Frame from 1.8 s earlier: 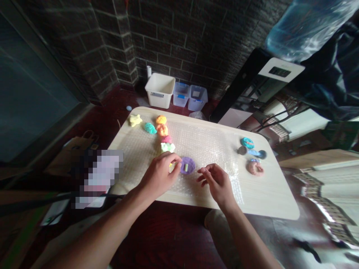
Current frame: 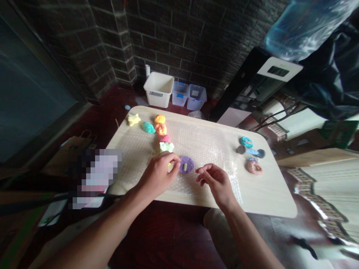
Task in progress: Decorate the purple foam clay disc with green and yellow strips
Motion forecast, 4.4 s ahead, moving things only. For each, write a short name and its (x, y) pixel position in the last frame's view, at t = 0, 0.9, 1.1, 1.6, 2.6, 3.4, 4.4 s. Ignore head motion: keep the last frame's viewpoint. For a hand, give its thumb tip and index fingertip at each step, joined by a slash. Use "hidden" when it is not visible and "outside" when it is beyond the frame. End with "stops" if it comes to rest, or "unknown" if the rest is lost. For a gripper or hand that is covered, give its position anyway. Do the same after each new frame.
left hand: (177, 162)/(180, 165) (178, 162)/(181, 165) (178, 162)/(181, 165) (177, 162)/(180, 165) (199, 170)/(199, 175) (197, 168)/(196, 175) (196, 170)/(195, 175)
right hand: (200, 169)/(200, 173) (198, 178)/(198, 180) (199, 174)/(196, 179) (196, 178)/(197, 179) (194, 174)/(197, 173) (195, 174)/(192, 174) (197, 174)/(193, 175)

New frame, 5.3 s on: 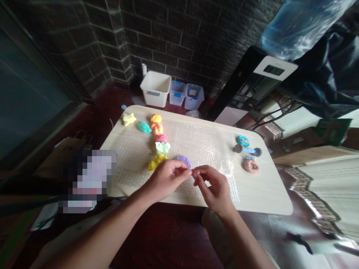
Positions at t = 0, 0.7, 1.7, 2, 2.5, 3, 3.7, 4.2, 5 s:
thin yellow clay strip: (192, 171) (192, 170) hidden hidden hidden hidden (195, 175) (194, 173) (187, 161)
left hand: (194, 171)/(194, 177) (194, 172)/(194, 177) (185, 158)/(185, 167) (184, 158)/(184, 167) (185, 160)/(184, 170) (195, 173)/(195, 177) (196, 175)/(196, 179) (194, 174)/(194, 179) (177, 153)/(177, 163)
right hand: (195, 175)/(192, 175) (195, 176)/(191, 177) (198, 172)/(197, 174) (204, 169)/(198, 182) (201, 168)/(196, 177) (195, 176)/(193, 177) (196, 180)/(194, 179) (195, 179)/(194, 178) (189, 160)/(189, 163)

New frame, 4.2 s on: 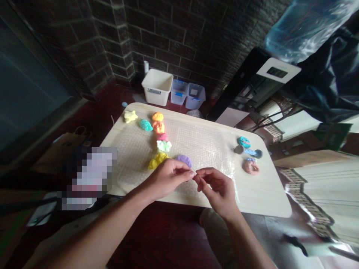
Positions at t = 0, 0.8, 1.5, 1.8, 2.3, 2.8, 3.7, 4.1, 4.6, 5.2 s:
thin yellow clay strip: (196, 173) (188, 160) (187, 162) (188, 161) (188, 161) (187, 160) hidden hidden hidden hidden
left hand: (196, 174)/(196, 179) (179, 152)/(179, 162) (181, 156)/(179, 166) (184, 156)/(182, 167) (184, 157)/(182, 167) (185, 157)/(183, 168) (182, 157)/(181, 167) stops
right hand: (197, 179)/(195, 178) (191, 160)/(190, 163) (189, 161)/(187, 163) (190, 161)/(188, 163) (191, 162)/(187, 163) (189, 161)/(189, 161) (189, 160)/(189, 161) (189, 161)/(188, 163) (186, 162)/(186, 159) (187, 161)/(184, 159)

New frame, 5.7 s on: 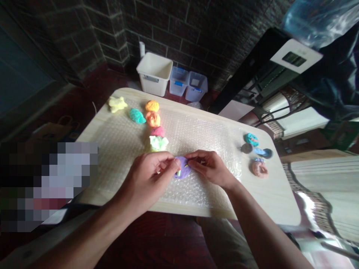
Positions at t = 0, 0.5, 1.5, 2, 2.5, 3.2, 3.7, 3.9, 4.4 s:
left hand: (181, 161)/(176, 175) (182, 162)/(178, 175) (181, 161)/(177, 175) (177, 154)/(176, 166) (135, 139)/(149, 150) (136, 154)/(140, 157) (176, 153)/(178, 153) (190, 151)/(190, 151) (173, 137)/(175, 138)
right hand: (188, 163)/(183, 160) (184, 166)/(182, 160) (185, 164)/(183, 160) (189, 162)/(185, 159) (200, 178)/(199, 174) (209, 168)/(198, 166) (200, 170)/(189, 168) (207, 169)/(197, 164) (222, 163)/(212, 159)

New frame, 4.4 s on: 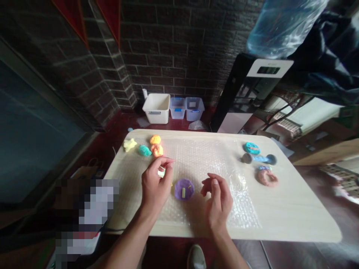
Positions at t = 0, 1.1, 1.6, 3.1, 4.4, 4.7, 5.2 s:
bright yellow clay lump: (172, 187) (162, 186) (161, 176) (173, 182) (166, 186) stops
left hand: (170, 164)/(173, 165) (165, 188)/(165, 184) (168, 175)/(169, 172) (185, 184)/(183, 180) (165, 186)/(171, 182) (168, 182)/(171, 181) (168, 178)/(173, 179)
right hand: (214, 179)/(208, 177) (204, 178)/(203, 174) (179, 173)/(178, 165) (187, 183)/(185, 186) (199, 166)/(199, 171) (194, 169)/(195, 183) (192, 170)/(191, 176)

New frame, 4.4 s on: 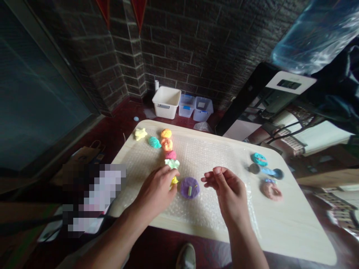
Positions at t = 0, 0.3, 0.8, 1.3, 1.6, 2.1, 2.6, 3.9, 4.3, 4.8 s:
thin yellow clay strip: hidden hidden hidden (202, 177) (198, 178) hidden hidden (194, 180) (196, 181) (197, 183)
left hand: (173, 181)/(180, 178) (177, 178)/(180, 178) (179, 174)/(184, 176) (180, 173)/(184, 175) (181, 173)/(184, 176) (191, 173)/(188, 187) (193, 178)/(194, 183) (194, 181)/(195, 184) (188, 170)/(189, 179) (185, 168)/(187, 179)
right hand: (215, 168)/(212, 173) (210, 170)/(207, 184) (207, 171)/(202, 176) (196, 179)/(201, 180) (194, 179)/(194, 178) (193, 185)/(187, 181) (193, 187)/(187, 179) (195, 186)/(191, 179) (202, 180)/(199, 184) (201, 180)/(195, 187)

